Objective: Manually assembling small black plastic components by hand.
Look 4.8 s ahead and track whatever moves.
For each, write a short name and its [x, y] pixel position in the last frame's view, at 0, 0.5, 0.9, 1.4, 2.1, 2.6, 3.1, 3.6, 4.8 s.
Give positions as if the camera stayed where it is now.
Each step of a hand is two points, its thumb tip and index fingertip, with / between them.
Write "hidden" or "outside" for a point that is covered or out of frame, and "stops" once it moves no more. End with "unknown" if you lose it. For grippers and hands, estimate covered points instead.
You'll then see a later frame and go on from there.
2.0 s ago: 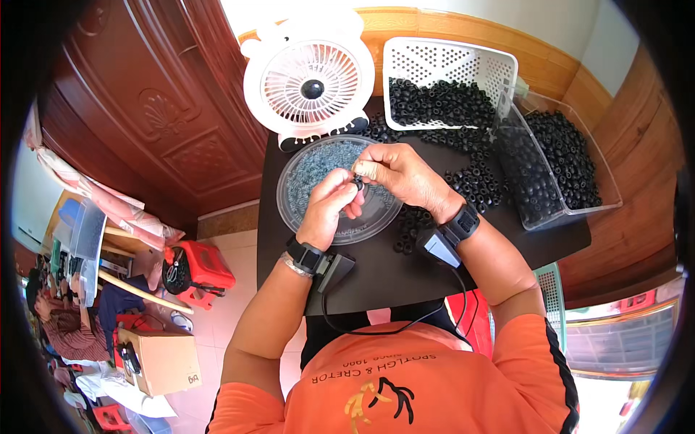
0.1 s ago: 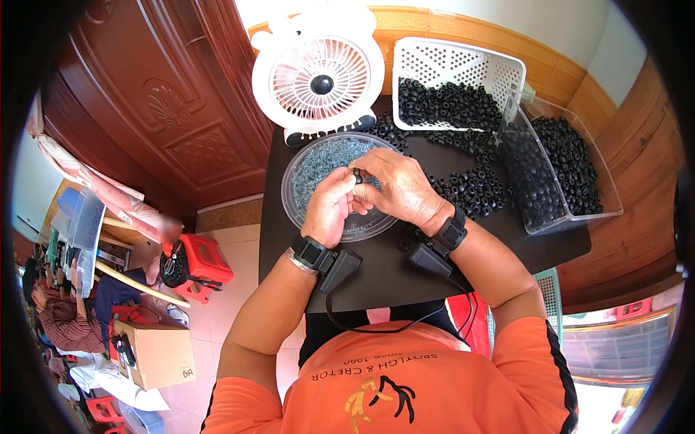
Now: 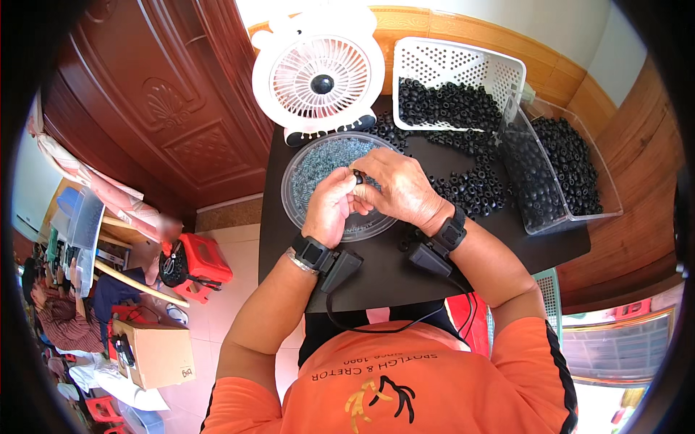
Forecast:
small black plastic ring: [358, 176] [358, 183] [353, 179] [353, 182] [543, 95] hidden hidden hidden hidden
small black plastic ring: hidden hidden hidden hidden hidden hidden hidden [385, 157] [359, 177]
left hand: [350, 176]/[365, 176] [348, 178]/[365, 180] [344, 174]/[357, 174] [343, 176]/[360, 186] [329, 165]/[344, 170] [330, 166]/[342, 174] [335, 167]/[346, 176] [348, 174]/[360, 176] [352, 176]/[362, 177]
right hand: [360, 188]/[359, 169] [358, 191]/[357, 175] [355, 189]/[353, 172] [355, 190]/[355, 173] [528, 86]/[539, 80] [463, 135]/[458, 128] [451, 148]/[449, 143] [387, 169]/[386, 148] [363, 187]/[355, 169]

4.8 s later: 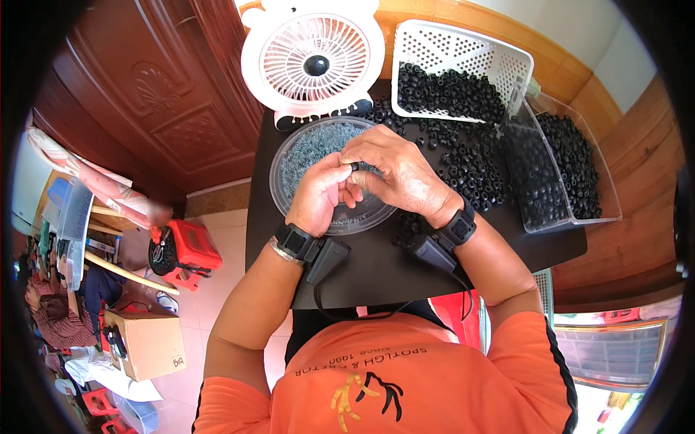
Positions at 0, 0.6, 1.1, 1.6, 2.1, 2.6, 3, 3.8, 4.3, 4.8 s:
small black plastic ring: [354, 166] [311, 143] [326, 150] [353, 165] [348, 165] [333, 153] [324, 150] [334, 154] [349, 161] [345, 164]
left hand: [346, 164]/[357, 166] [303, 142]/[312, 145] [318, 149]/[327, 153] [347, 163]/[356, 167] [342, 165]/[351, 168] [329, 154]/[337, 157] [318, 151]/[327, 153] [327, 153]/[334, 157] [344, 162]/[352, 162] [342, 163]/[348, 167]
right hand: [358, 177]/[350, 158] [351, 199]/[345, 194] [363, 164]/[362, 161] [360, 149]/[355, 156] [353, 160]/[349, 157] [403, 127]/[405, 125] [409, 139]/[408, 136] [375, 157]/[372, 154] [372, 164]/[368, 156] [425, 137]/[427, 134]

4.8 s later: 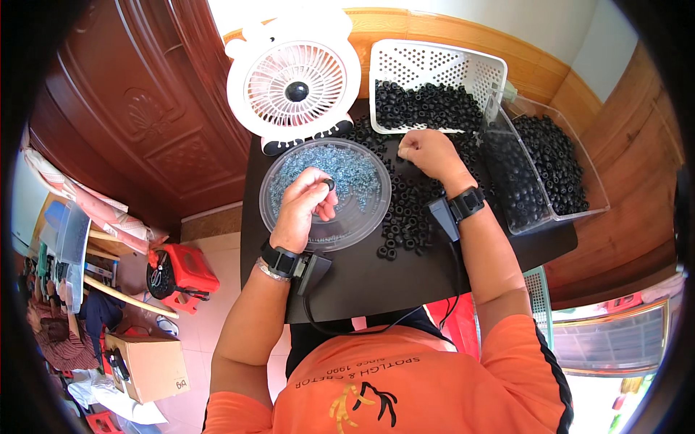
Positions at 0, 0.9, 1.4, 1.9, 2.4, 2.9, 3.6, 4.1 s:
small black plastic ring: [328, 184] [332, 185] [342, 188] [340, 186] [338, 186] [340, 185] [340, 184] [331, 180]
left hand: [325, 184]/[331, 187] [328, 186]/[334, 188] [338, 188]/[345, 190] [334, 186]/[342, 187] [336, 189]/[340, 188] [340, 191]/[339, 192] [338, 191]/[339, 188] [328, 185]/[334, 189]
right hand: [405, 151]/[407, 148] [386, 161]/[384, 155] [345, 174]/[333, 165] [345, 171]/[337, 165] [346, 172]/[342, 169] [345, 179]/[340, 176] [346, 177]/[342, 173] [335, 193]/[332, 176]

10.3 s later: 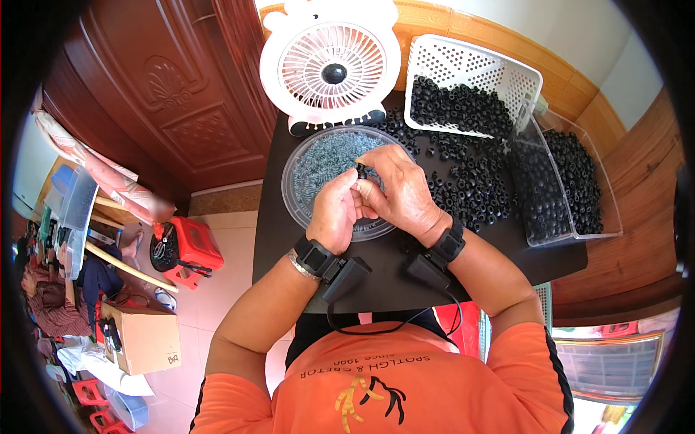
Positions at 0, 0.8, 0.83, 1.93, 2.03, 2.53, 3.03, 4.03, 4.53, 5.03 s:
small black plastic ring: hidden hidden hidden hidden hidden [431, 232] [391, 180] [339, 160] [355, 168] [377, 188]
left hand: [354, 174]/[372, 184] [349, 176]/[371, 183] [351, 175]/[373, 183] [351, 168]/[364, 179] [352, 168]/[365, 178] [354, 167]/[366, 178] [374, 179]/[384, 185] [333, 159]/[345, 165] [348, 166]/[357, 173] [371, 185]/[379, 189]
right hand: [361, 185]/[367, 161] [359, 188]/[360, 170] [362, 186]/[365, 167] [444, 231]/[455, 214] [446, 205]/[457, 191] [431, 239]/[439, 227] [397, 191]/[398, 173] [402, 189]/[404, 182] [388, 179]/[384, 172] [382, 179]/[379, 176]

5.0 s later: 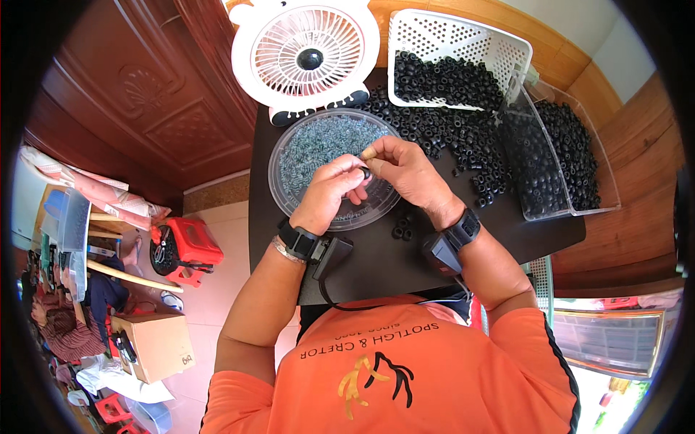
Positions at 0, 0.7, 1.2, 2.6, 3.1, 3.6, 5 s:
small black plastic ring: [365, 173] [346, 155] [359, 171] [347, 166] [344, 164] [351, 170] [354, 169]
left hand: [358, 171]/[367, 174] [341, 156]/[351, 160] [353, 167]/[361, 169] [336, 161]/[350, 170] [336, 162]/[348, 173] [340, 164]/[353, 172] [347, 163]/[355, 172]
right hand: [370, 163]/[366, 159] [368, 168]/[368, 165] [375, 156]/[372, 163] [373, 149]/[369, 163] [370, 155]/[372, 166] [363, 167]/[362, 167] [371, 172]/[369, 161]

